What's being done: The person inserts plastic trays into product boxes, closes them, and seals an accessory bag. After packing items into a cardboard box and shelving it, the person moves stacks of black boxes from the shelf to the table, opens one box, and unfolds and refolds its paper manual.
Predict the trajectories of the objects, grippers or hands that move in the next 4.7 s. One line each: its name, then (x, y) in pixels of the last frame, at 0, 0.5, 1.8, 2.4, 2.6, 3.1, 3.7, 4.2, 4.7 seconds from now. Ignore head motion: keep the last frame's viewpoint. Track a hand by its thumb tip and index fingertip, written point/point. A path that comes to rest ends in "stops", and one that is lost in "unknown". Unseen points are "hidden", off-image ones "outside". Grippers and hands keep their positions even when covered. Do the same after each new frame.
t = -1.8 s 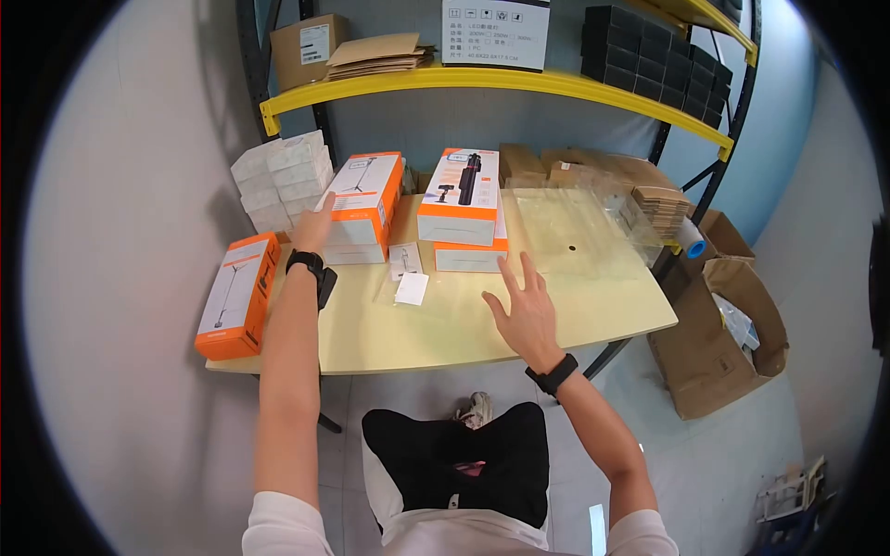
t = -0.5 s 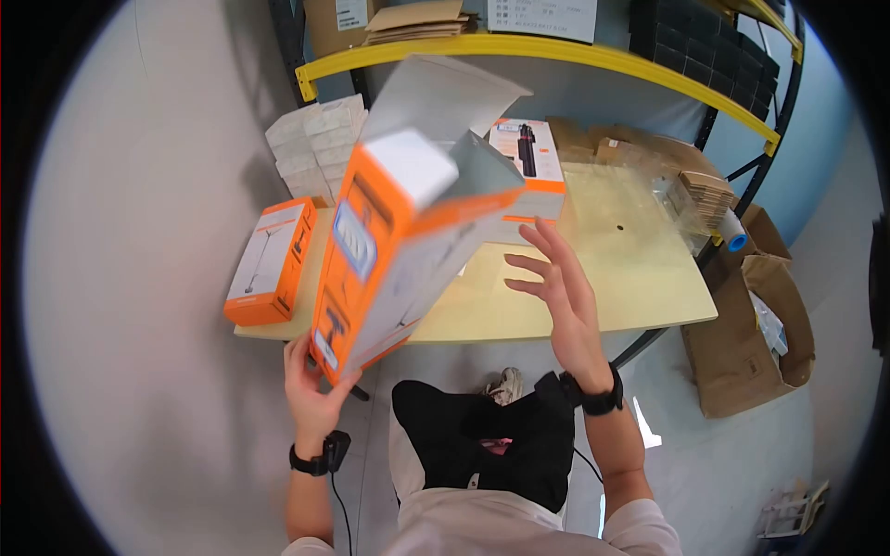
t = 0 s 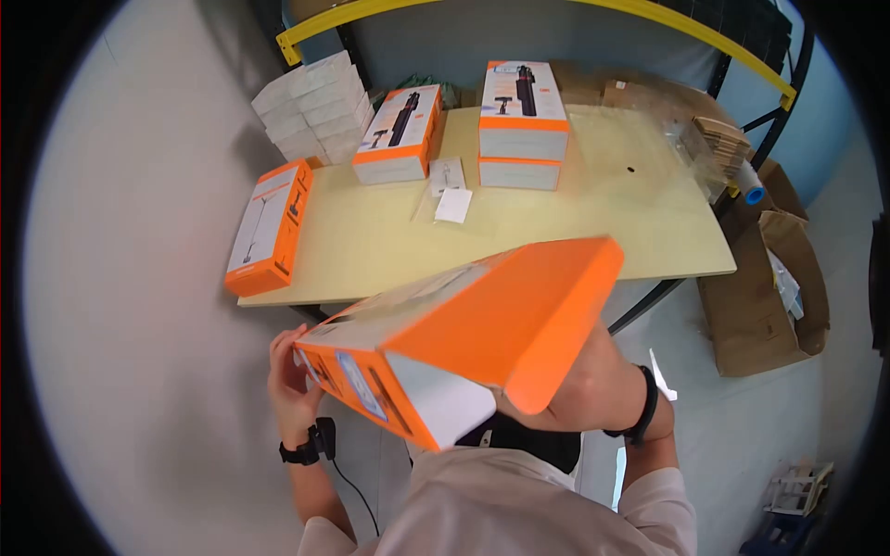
orange and white tripod box marked 4513: (424, 347) (417, 356) (433, 335) (433, 323) (429, 319) (421, 299) (403, 285) (392, 286) (372, 286)
clear plastic tray: (691, 150) (691, 150) (691, 150) (691, 150) (691, 150) (691, 150) (691, 150) (696, 128) (597, 247)
left hand: (330, 374)/(300, 331) (303, 369)/(299, 338) (322, 351)/(336, 330) (331, 342)/(334, 319) (326, 337)/(331, 315) (313, 345)/(329, 327) (296, 343)/(317, 324) (287, 349)/(306, 328) (273, 344)/(292, 324)
right hand: (484, 373)/(470, 343) (490, 321)/(516, 250) (543, 277)/(530, 262) (548, 330)/(541, 311) (568, 348)/(562, 335) (520, 347)/(527, 329) (647, 173)/(661, 160) (694, 172)/(702, 176) (671, 335)/(685, 332)

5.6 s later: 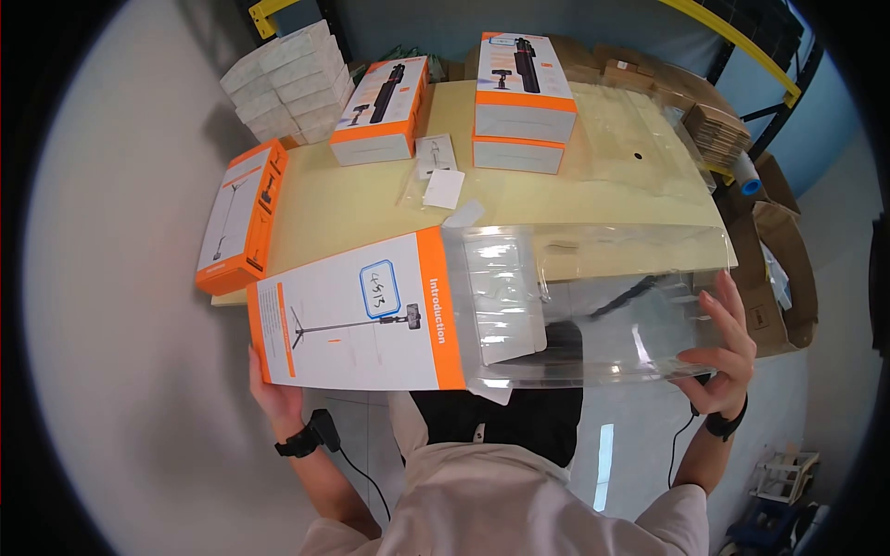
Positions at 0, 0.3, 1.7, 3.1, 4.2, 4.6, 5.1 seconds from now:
orange and white tripod box marked 4513: (357, 314) (370, 323) (432, 338) (492, 328) (516, 340) (481, 383) (470, 389)
clear plastic tray: (591, 306) (585, 311) hidden hidden (540, 340) hidden hidden
left hand: (247, 350)/(267, 324) (256, 352)/(274, 328) (290, 365)/(310, 337) (391, 413)/(393, 375) (475, 393)/(467, 320) (442, 363)/(432, 307) (424, 345)/(403, 295)
right hand: (677, 372)/(688, 359) (686, 375)/(681, 338) (558, 359)/(548, 330) (643, 326)/(611, 293) (585, 225)/(547, 227) (525, 310)/(516, 268) (535, 333)/(515, 309)

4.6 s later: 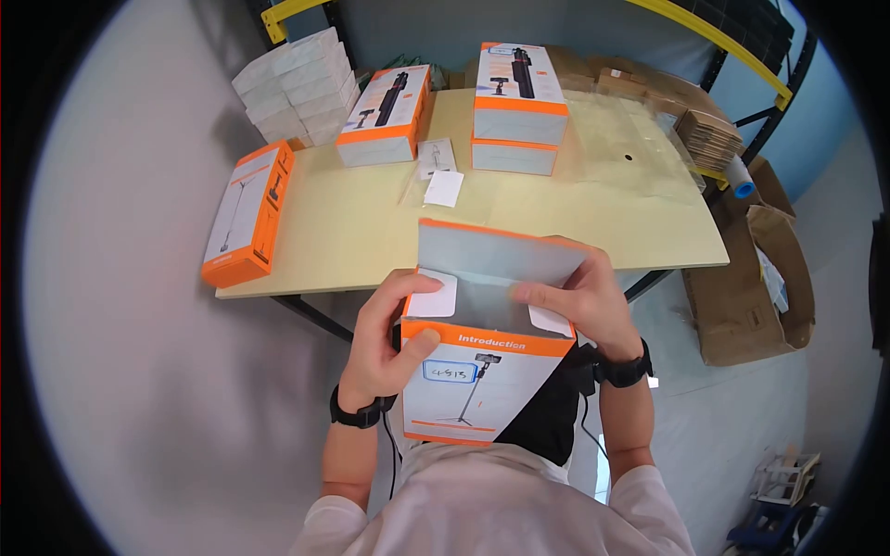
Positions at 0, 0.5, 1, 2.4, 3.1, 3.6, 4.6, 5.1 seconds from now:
orange and white tripod box marked 4513: (480, 359) (476, 367) (485, 381) (483, 382) (493, 304) (208, 204) (232, 192) (230, 197)
left hand: (443, 338)/(435, 287) (426, 324)/(408, 279) (431, 316)/(431, 291) (447, 314)/(451, 303) (374, 361)/(373, 322) (161, 288)/(181, 281) (170, 253)/(194, 260) (252, 304)/(263, 308)
right hand: (521, 291)/(512, 253) (530, 313)/(511, 290) (522, 320)/(505, 302) (510, 313)/(504, 303) (619, 240)/(604, 224) (537, 220)/(537, 208) (534, 227)/(536, 225) (526, 184)/(537, 175)

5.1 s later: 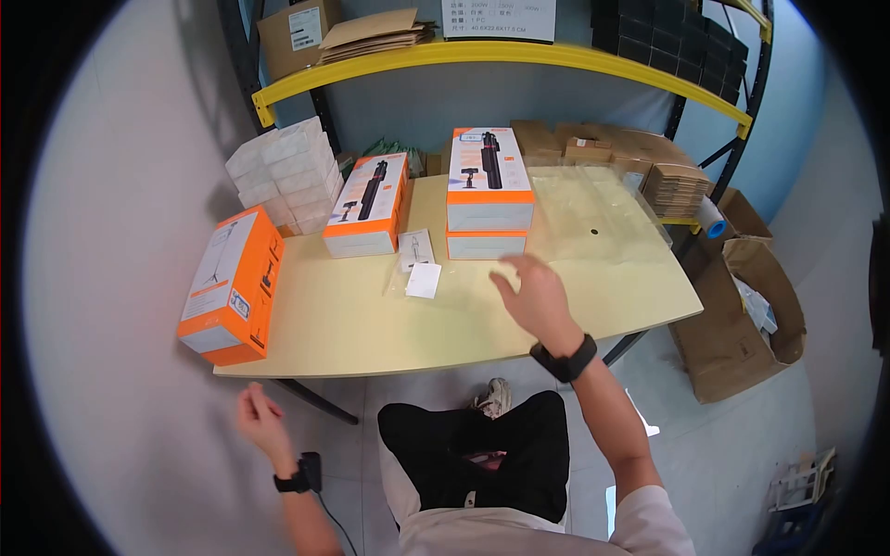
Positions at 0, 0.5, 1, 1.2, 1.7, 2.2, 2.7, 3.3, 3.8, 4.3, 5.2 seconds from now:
orange and white tripod box with blue front sticker: (488, 177) (489, 168) (480, 147) (432, 210) (424, 387) (455, 433) (441, 438) (418, 404) (433, 317) (468, 162) (472, 177)
left hand: (252, 385)/(262, 389) (309, 404)/(318, 411) (336, 407)/(341, 411) (370, 402)/(346, 369) (411, 441)/(374, 380) (431, 454)/(414, 409) (437, 458)/(428, 410) (397, 431)/(361, 380) (345, 422)/(346, 370) (378, 430)/(365, 395) (382, 437)/(371, 406)
right hand: (494, 275)/(505, 264) (508, 179)/(529, 206) (534, 207)/(522, 210) (517, 333)/(519, 281) (502, 427)/(511, 371) (485, 419)/(493, 384) (473, 444)/(488, 401) (481, 428)/(509, 357) (496, 396)/(493, 354) (509, 157)/(501, 173) (487, 182)/(507, 167)

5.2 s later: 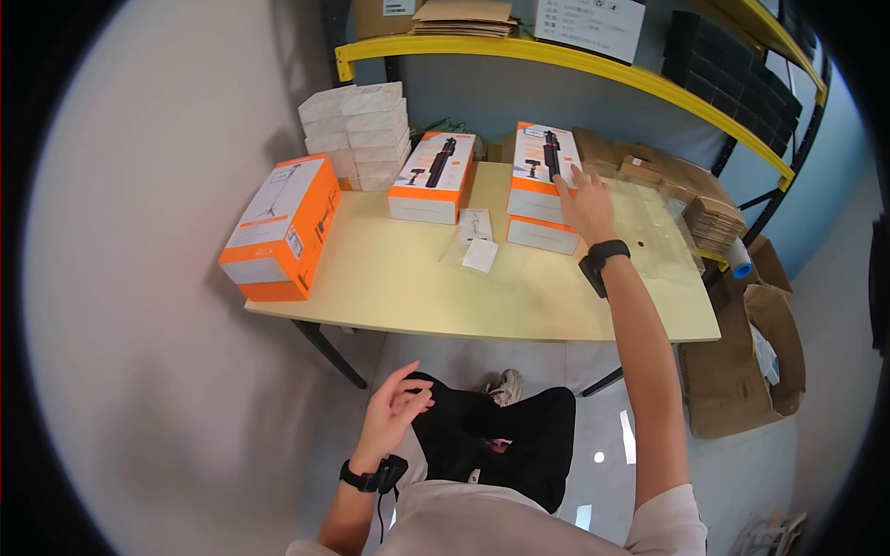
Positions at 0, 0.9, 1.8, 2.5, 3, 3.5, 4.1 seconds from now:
orange and white tripod box without sticker: (432, 175) (432, 175) (437, 175) (435, 192) (420, 238) (468, 299) (485, 386)
left hand: (421, 394)/(414, 363) (441, 414)/(445, 395) (412, 190)/(390, 189) (389, 207)/(384, 217) (378, 285)/(374, 281) (410, 403)/(378, 343) (395, 425)/(379, 387)
right hand: (559, 178)/(576, 169) (537, 176)/(556, 152) (551, 257)/(565, 228) (520, 341)/(521, 330) (434, 288)/(447, 270) (502, 359)/(528, 300) (580, 395)/(572, 375)

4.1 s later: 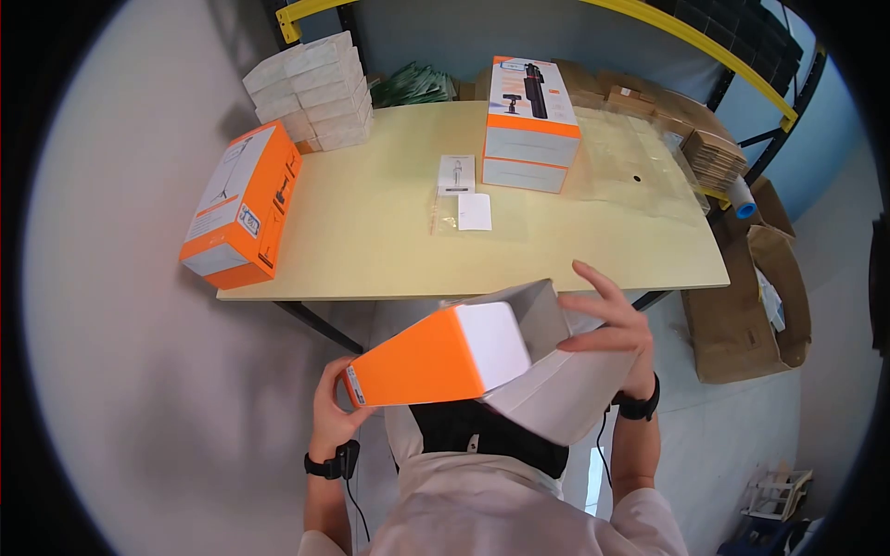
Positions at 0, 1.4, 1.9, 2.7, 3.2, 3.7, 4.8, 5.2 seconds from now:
orange and white tripod box without sticker: (466, 354) (402, 329) (429, 309) (434, 346) (439, 356) (395, 298) (372, 298) (378, 310)
clear plastic tray: (629, 160) (629, 160) (629, 160) (629, 160) (629, 160) (629, 160) (658, 241) (600, 281)
left hand: (377, 403)/(354, 364) (323, 392)/(300, 392) (298, 396)/(262, 336) (314, 352)/(312, 332) (323, 352)/(318, 328) (290, 344)/(304, 325) (274, 327)/(281, 317) (276, 327)/(288, 319)
right hand: (573, 367)/(561, 344) (510, 416)/(531, 407) (545, 375)/(547, 377) (565, 347)/(571, 287) (569, 322)/(550, 304) (595, 178)/(610, 159) (718, 316)/(713, 298) (711, 322)/(699, 287)

